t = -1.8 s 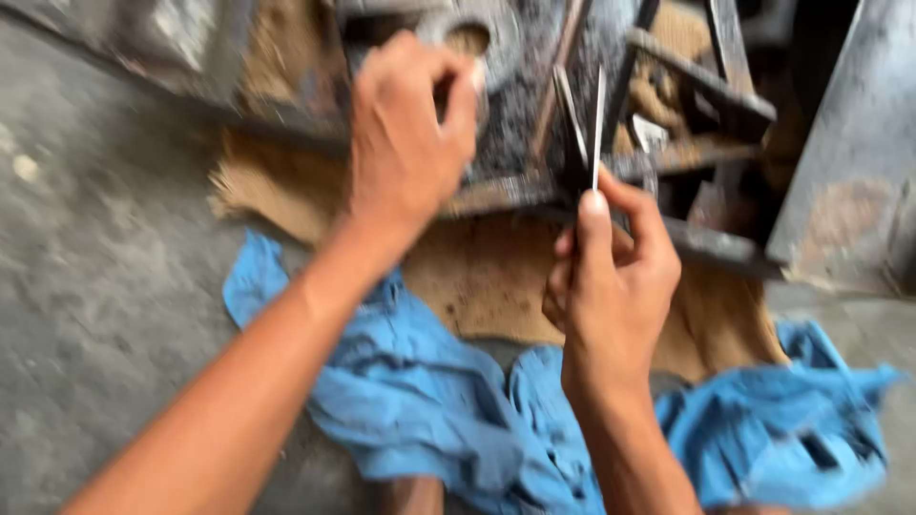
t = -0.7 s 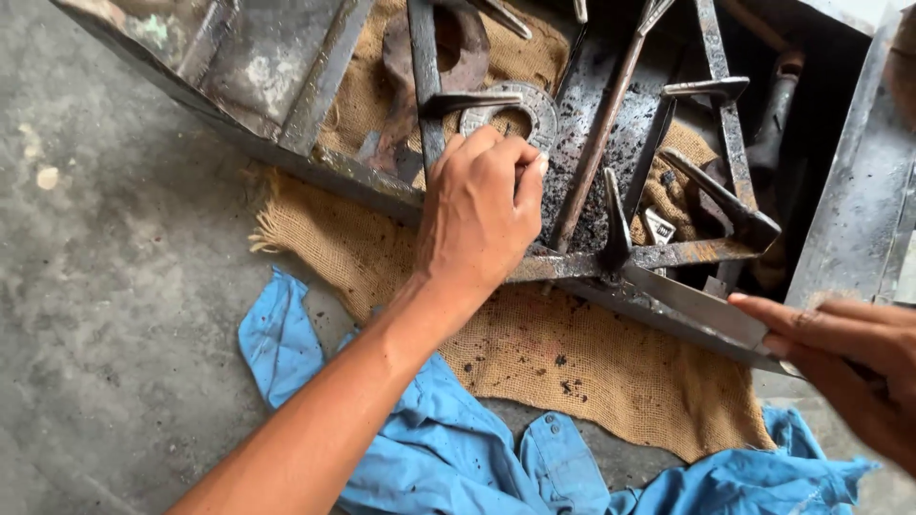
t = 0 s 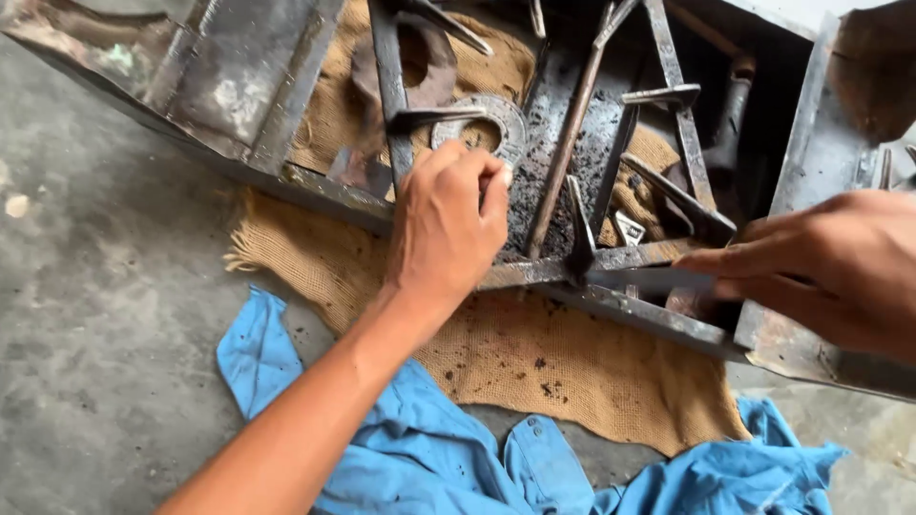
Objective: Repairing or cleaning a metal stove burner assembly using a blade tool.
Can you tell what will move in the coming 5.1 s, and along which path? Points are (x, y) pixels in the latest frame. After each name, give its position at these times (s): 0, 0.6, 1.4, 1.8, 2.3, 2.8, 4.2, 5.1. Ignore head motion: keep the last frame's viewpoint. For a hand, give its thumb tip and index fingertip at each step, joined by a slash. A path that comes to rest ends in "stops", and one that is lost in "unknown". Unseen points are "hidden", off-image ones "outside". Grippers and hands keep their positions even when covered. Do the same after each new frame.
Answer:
steel knife with black handle: (687, 282) (698, 290) (717, 284) (625, 245) (635, 251) (646, 257) (642, 299) (618, 311)
square metal stove grate with prongs: (541, 112) (545, 100) (561, 95) (563, 110) (563, 109) (555, 114) (550, 122) (553, 122)
left hand: (505, 173)/(494, 177) (498, 168)/(490, 174) (452, 142)/(459, 129) (451, 149)/(456, 135) (461, 151)/(460, 136) (466, 143)/(453, 129) (476, 172)/(452, 138) (488, 164)/(456, 128)
right hand: (755, 296)/(696, 275) (730, 279)/(695, 261) (633, 373)/(638, 310) (629, 330)/(618, 273) (615, 319)/(611, 274) (625, 324)/(636, 301) (618, 347)/(647, 308) (607, 351)/(636, 319)

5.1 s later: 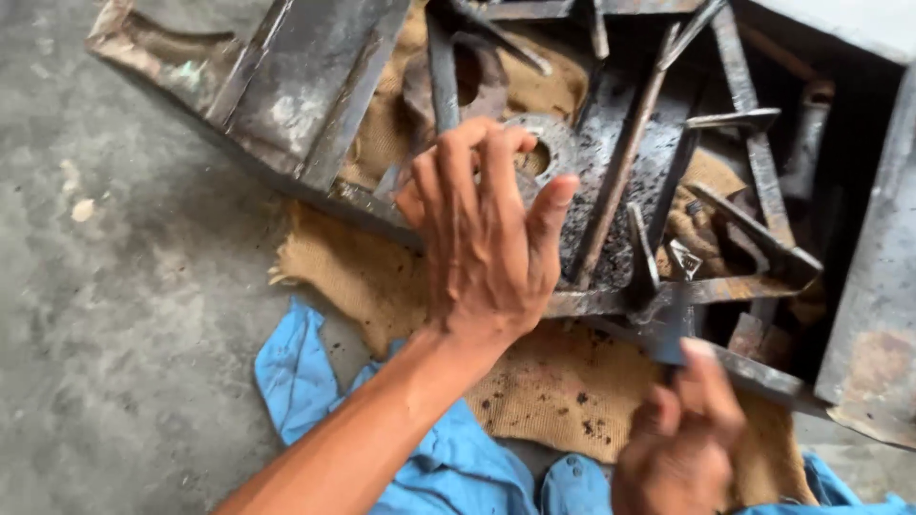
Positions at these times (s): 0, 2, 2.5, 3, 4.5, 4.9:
steel knife with black handle: (673, 343) (721, 406) (696, 394) (655, 348) (620, 327) (618, 326)
square metal stove grate with prongs: (604, 147) (619, 183) (619, 183) (619, 183) (616, 168) (611, 166)
right hand: (659, 385)/(693, 353) (747, 443)/(770, 408) (711, 449)/(712, 406) (663, 387)/(677, 346) (631, 394)/(636, 340) (632, 388)/(639, 336)

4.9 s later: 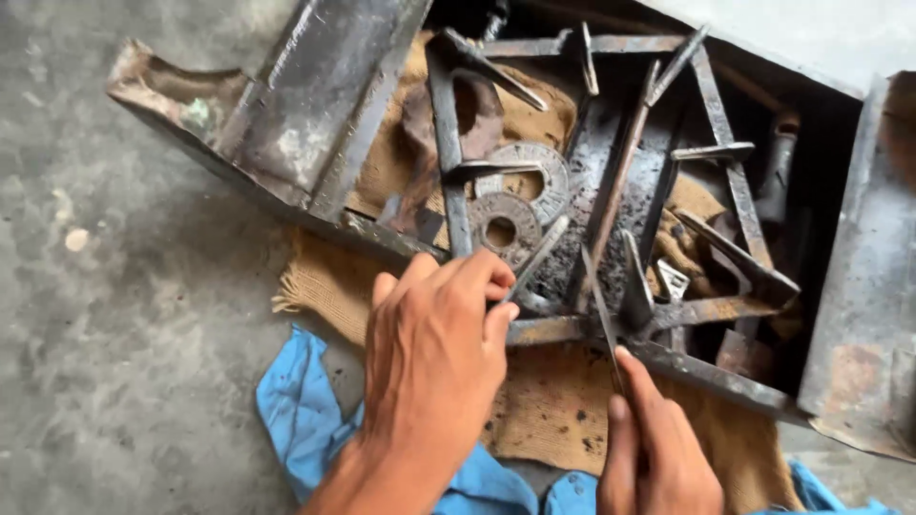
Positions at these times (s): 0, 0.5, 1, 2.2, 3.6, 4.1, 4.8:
steel knife with black handle: (610, 340) (611, 333) (620, 339) (646, 383) (614, 465) (752, 392) (778, 367)
square metal stove grate with prongs: (598, 183) (603, 176) (595, 185) (596, 170) (579, 184) (588, 173) (605, 176)
right hand: (624, 400)/(630, 350) (620, 395)/(629, 347) (622, 393)/(635, 347) (657, 434)/(662, 381) outside/(718, 503) (794, 458)/(748, 402) (778, 349)/(743, 334)

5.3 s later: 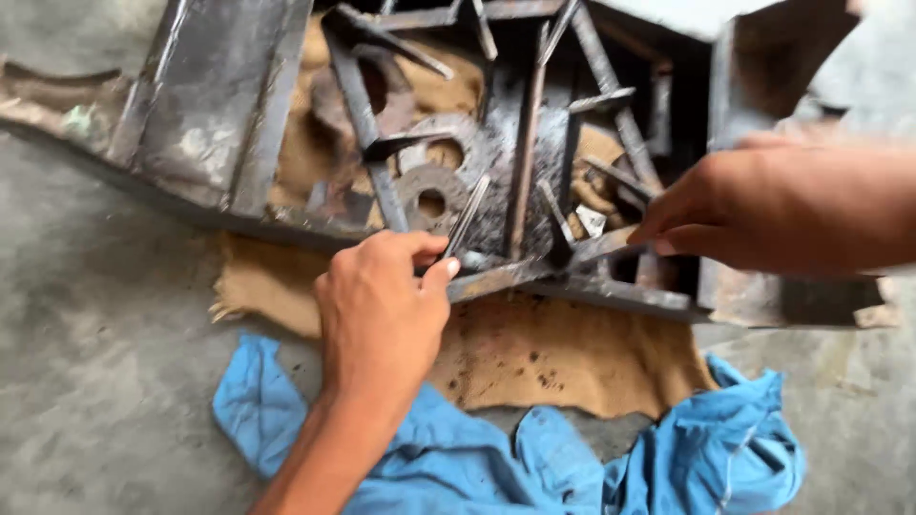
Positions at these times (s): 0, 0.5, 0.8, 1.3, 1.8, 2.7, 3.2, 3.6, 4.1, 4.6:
steel knife with black handle: (637, 246) (643, 255) (628, 249) (633, 240) (637, 321) (594, 319) (582, 284) (575, 279) (585, 343) (646, 281)
square metal stove grate with prongs: (508, 140) (521, 140) (507, 137) (495, 137) (507, 146) (526, 148) stops
left hand: (448, 263)/(434, 247) (457, 256)/(444, 241) (458, 262)/(444, 245) (443, 267)/(430, 250) (435, 274)/(423, 247) (456, 272)/(431, 249) (451, 280)/(434, 264) stops
right hand: (688, 253)/(638, 247) (719, 258)/(640, 248) (680, 255)/(669, 241) (672, 262)/(646, 251) (664, 330)/(654, 284) (598, 337)/(605, 285) (586, 292)/(598, 248) (577, 297)/(592, 252) (587, 354)/(608, 308) (632, 301)/(656, 256)

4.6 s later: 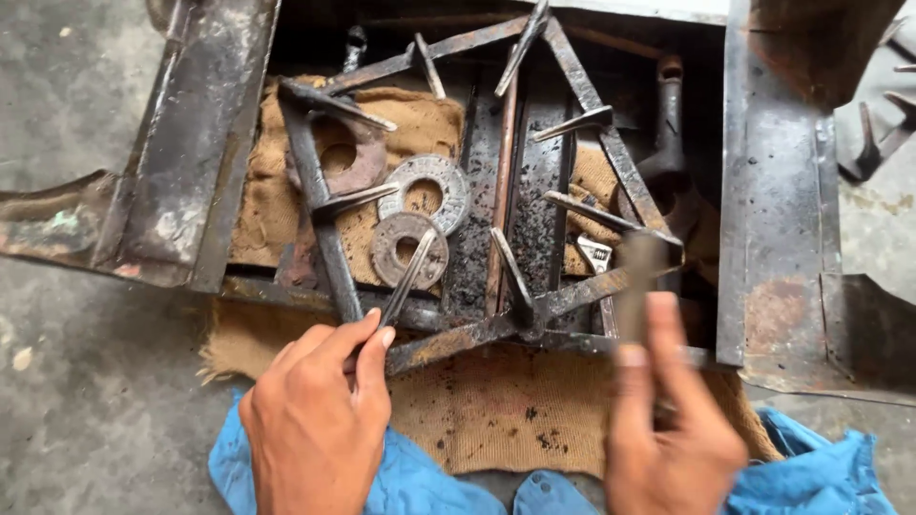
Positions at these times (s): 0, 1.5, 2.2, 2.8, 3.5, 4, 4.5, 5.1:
steel knife with black handle: (634, 326) (585, 335) (640, 318) (633, 306) (611, 312) (613, 309) (567, 326) (564, 394)
right hand: (617, 351)/(646, 296) (586, 340)/(615, 284) (596, 349)/(629, 295) (603, 330)/(637, 276) (605, 343)/(644, 287) (596, 332)/(630, 286) (569, 343)/(597, 288) (555, 423)/(579, 366)

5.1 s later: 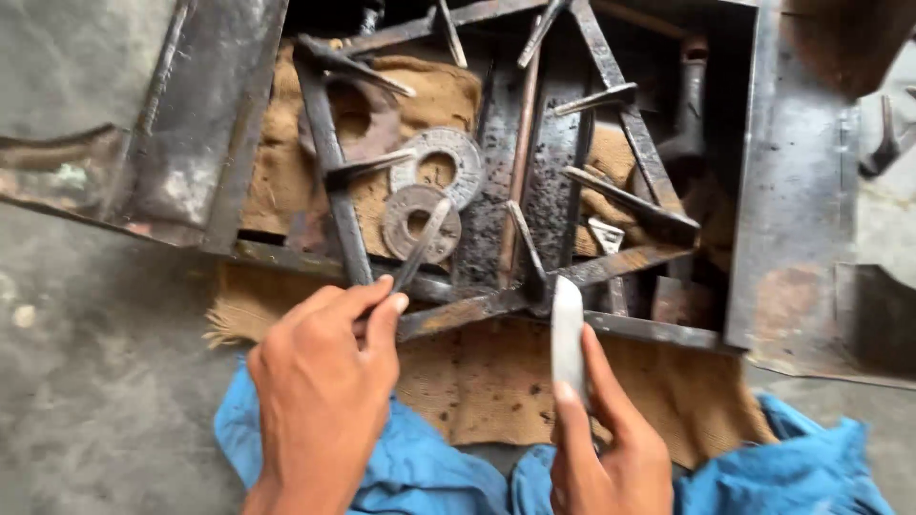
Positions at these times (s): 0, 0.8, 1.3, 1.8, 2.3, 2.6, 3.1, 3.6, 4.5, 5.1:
steel knife with black handle: (568, 369) (598, 357) (560, 360) (462, 398) (532, 354) (519, 367) (500, 376) (451, 369) (448, 415) (470, 360)
square metal stove grate with prongs: (487, 153) (473, 140) (481, 155) (485, 160) (492, 153) (485, 148) (500, 196) (471, 267) (474, 218) (477, 198)
left hand: (397, 301)/(383, 285) (387, 295)/(376, 277) (428, 318)/(414, 293) (411, 374)/(406, 319) (417, 376)/(420, 319) (413, 379)/(411, 321) (414, 390)/(423, 335) (427, 402)/(424, 359) (413, 400)/(410, 352) (408, 390)/(411, 342)
right hand: (559, 397)/(584, 342) (606, 395)/(613, 332) (582, 401)/(589, 331) (545, 393)/(539, 328) (532, 390)/(546, 327) (527, 402)/(541, 344) (498, 401)/(527, 335) (465, 400)/(483, 343) (438, 435)/(474, 379) (472, 379)/(499, 308)

